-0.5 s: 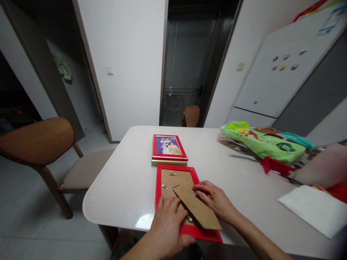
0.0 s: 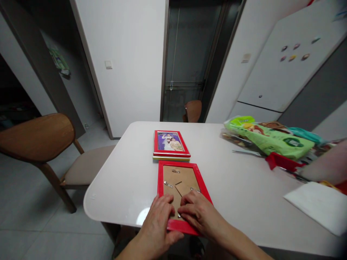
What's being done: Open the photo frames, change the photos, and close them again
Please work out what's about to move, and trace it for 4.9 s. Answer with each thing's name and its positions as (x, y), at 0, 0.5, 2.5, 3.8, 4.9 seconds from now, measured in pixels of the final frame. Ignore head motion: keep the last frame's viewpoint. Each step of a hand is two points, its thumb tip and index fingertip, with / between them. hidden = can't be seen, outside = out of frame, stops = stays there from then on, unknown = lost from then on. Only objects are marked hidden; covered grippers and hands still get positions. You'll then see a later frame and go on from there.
red photo frame: (183, 194) (182, 194) (211, 180) (232, 182) (232, 182)
red photo frame: (171, 143) (171, 143) (171, 143) (169, 143) (178, 201)
left hand: (181, 237)/(177, 218) (184, 241)/(175, 223) (222, 239)/(197, 196) unknown
right hand: (183, 214)/(178, 218) (188, 223)/(179, 224) (213, 186)/(206, 176) (170, 159)/(169, 152) (198, 196)/(194, 180)

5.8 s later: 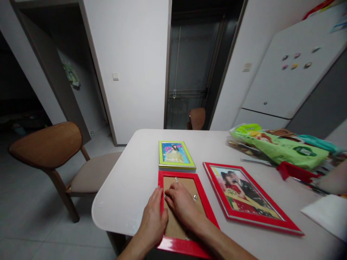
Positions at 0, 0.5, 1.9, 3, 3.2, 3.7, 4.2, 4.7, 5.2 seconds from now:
red photo frame: (184, 209) (182, 208) (184, 209) (190, 211) (190, 211) (192, 208) (194, 210) (189, 209) (189, 209)
brown backing board with stand: (184, 207) (183, 207) (184, 204) (129, 201) stops
purple family photo: hidden hidden hidden (188, 210) (188, 209) (175, 191) (163, 205) (161, 201) (190, 202)
left hand: (163, 208)/(163, 188) (162, 209)/(162, 188) (169, 203)/(164, 188) (156, 215)/(158, 197) (182, 231)/(179, 206) (179, 194)/(172, 170) (140, 200)/(142, 184) (170, 238)/(173, 202) (174, 202)/(167, 185)
right hand: (168, 195)/(166, 199) (191, 233)/(180, 228) (198, 210)/(189, 198) (204, 203)/(202, 187) (208, 198)/(204, 182) (204, 190)/(205, 174) (208, 196)/(204, 188) (170, 192)/(164, 184) (199, 190)/(193, 180)

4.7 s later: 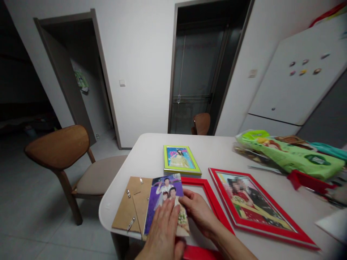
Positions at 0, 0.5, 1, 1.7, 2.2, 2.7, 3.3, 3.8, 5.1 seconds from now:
red photo frame: (198, 215) (198, 215) (198, 215) (198, 215) (198, 215) (198, 215) (192, 208) stops
brown backing board with stand: (134, 203) (134, 203) (134, 203) (134, 203) (140, 204) (145, 199) (191, 205) stops
purple family photo: (167, 205) (196, 207) (199, 212) (190, 207) (193, 208) (193, 208) hidden hidden hidden
left hand: (176, 242)/(179, 206) (180, 205)/(173, 189) (188, 241)/(190, 215) (185, 233)/(182, 205) (131, 237)/(135, 207) (137, 225)/(138, 200) (190, 238)/(185, 214) outside/(187, 219) outside/(186, 231)
right hand: (176, 196)/(170, 188) (205, 195)/(199, 185) (205, 196)/(199, 190) (202, 229)/(198, 205) (150, 221)/(150, 205) (158, 216)/(153, 196) (203, 223)/(196, 209) (209, 204)/(202, 201) (181, 203)/(172, 203)

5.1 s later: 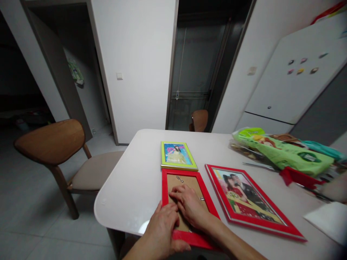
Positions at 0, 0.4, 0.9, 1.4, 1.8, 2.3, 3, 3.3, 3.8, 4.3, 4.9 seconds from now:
red photo frame: (188, 204) (188, 205) (186, 205) (233, 187) (256, 192) (249, 194) stops
brown backing board with stand: (187, 202) (188, 203) (186, 204) (224, 187) hidden hidden hidden hidden hidden hidden hidden
purple family photo: hidden hidden hidden hidden (256, 190) (249, 192) stops
lime green photo frame: (177, 155) (177, 155) (177, 155) (177, 155) (177, 155) (177, 155) (175, 179) (192, 210) (185, 210) stops
brown backing board with stand: hidden hidden hidden hidden hidden hidden hidden (194, 212) (185, 208) (185, 206) (184, 206)
blue photo of woman in yellow dress: (177, 154) (177, 154) (177, 154) (177, 154) (177, 154) (177, 154) (178, 179) hidden hidden hidden hidden
left hand: (192, 257)/(182, 226) (190, 256)/(181, 229) (196, 256)/(186, 227) (243, 240)/(209, 198) (247, 218)/(238, 193) (189, 185)/(185, 170) (179, 198)/(175, 183) (207, 253)/(213, 238) (210, 252)/(210, 244) (162, 212)/(164, 190) (163, 213)/(165, 191)
right hand: (177, 199)/(168, 199) (180, 183)/(176, 182) (191, 174)/(189, 175) (222, 196)/(212, 200) (262, 184)/(257, 185) (207, 172)/(205, 162) (192, 194)/(189, 177) (210, 199)/(198, 188) (205, 207)/(199, 197) (189, 199)/(184, 195) (167, 195)/(167, 200)

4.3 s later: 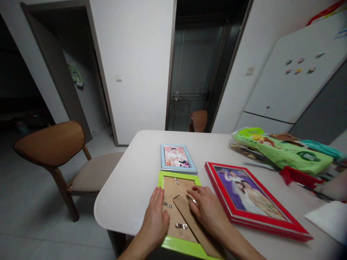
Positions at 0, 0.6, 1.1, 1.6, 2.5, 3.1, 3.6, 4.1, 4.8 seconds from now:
lime green photo frame: (185, 209) (185, 208) (186, 209) (186, 208) (189, 212) (189, 205) (190, 203) (190, 207) (189, 209)
brown backing board with stand: (184, 207) (182, 208) (183, 206) (185, 209) (174, 202) (134, 200) (129, 200) stops
blue photo of woman in yellow dress: hidden hidden hidden hidden hidden (187, 203) (181, 191) (154, 201) (157, 196)
left hand: (162, 213)/(164, 191) (163, 214)/(165, 193) (162, 217)/(164, 192) (162, 215)/(164, 191) (164, 192)/(165, 190) (129, 188)/(127, 180) (197, 197)/(182, 170) (135, 199)/(134, 183) (158, 226)/(164, 196)
right hand: (189, 200)/(184, 196) (167, 196)/(167, 201) (178, 180)/(175, 180) (180, 217)/(176, 214) (185, 206)/(179, 193) (204, 200)/(203, 182) (199, 189)/(203, 170) (205, 200)/(202, 188) (165, 185)/(160, 181)

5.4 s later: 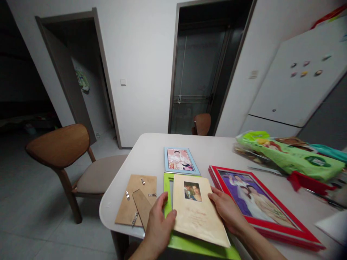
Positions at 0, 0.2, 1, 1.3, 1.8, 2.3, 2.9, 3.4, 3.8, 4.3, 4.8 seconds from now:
lime green photo frame: (194, 213) (194, 213) (194, 213) (194, 213) (188, 207) (190, 207) (189, 206) (186, 206) stops
brown backing board with stand: (138, 200) (138, 200) (138, 200) (143, 198) (189, 205) (192, 202) (190, 202) (183, 202) (179, 204) stops
left hand: (175, 211)/(169, 192) (178, 229)/(176, 203) (125, 234)/(130, 205) (138, 227)/(139, 203) (184, 233)/(183, 215) (193, 259)/(184, 223) (191, 259)/(183, 226) (188, 259)/(182, 232) (182, 259)/(177, 232) (182, 258)/(177, 233) outside/(181, 229)
right hand: (206, 193)/(197, 184) (203, 192)/(194, 184) (149, 219)/(149, 202) (161, 222)/(152, 197) (210, 230)/(198, 212) (204, 197)/(199, 199) (200, 225)/(191, 223) (195, 231)/(189, 232) (190, 230)/(185, 233) (176, 203)/(172, 204) (177, 183)/(176, 185)

